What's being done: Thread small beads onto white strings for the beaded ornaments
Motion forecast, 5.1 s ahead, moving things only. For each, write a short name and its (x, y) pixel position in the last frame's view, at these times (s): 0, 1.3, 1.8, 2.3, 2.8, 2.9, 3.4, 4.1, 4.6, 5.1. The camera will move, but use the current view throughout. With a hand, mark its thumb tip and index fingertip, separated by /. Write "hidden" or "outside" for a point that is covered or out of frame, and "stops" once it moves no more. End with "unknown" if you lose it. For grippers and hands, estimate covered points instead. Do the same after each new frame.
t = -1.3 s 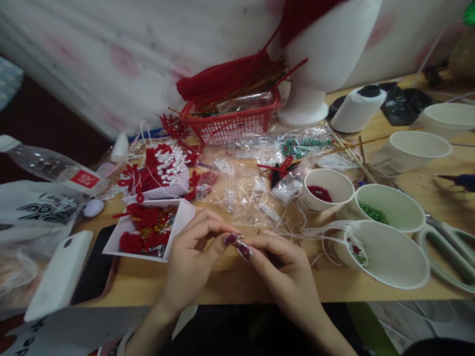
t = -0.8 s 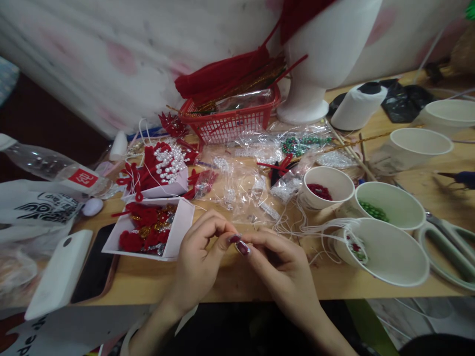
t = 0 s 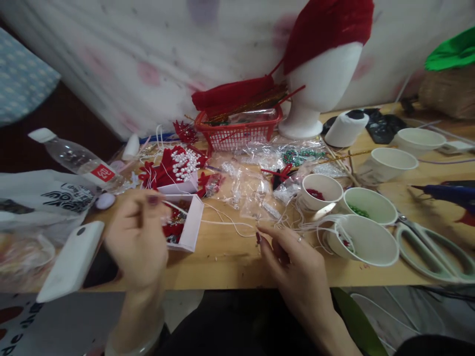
white beading string: (226, 223) (244, 223) (248, 226) (253, 231) (253, 230) (253, 229) (252, 230) (252, 234) (252, 230) (272, 229)
left hand: (157, 192)/(167, 206) (244, 216)/(243, 220) (249, 224)/(247, 227) (248, 238)/(252, 233) (250, 247)/(256, 232) (250, 246)/(254, 228) (247, 233)/(249, 234) (242, 232)/(248, 237) (241, 218)/(243, 227) (192, 171)/(203, 187)
right hand: (264, 239)/(258, 233) (250, 234)/(242, 233) (250, 239)/(242, 238) (256, 246)/(249, 251) (255, 244)/(247, 251) (255, 242)/(245, 245) (254, 241)/(241, 238) (253, 243)/(241, 245) (261, 235)/(256, 243) (306, 265)/(296, 268)

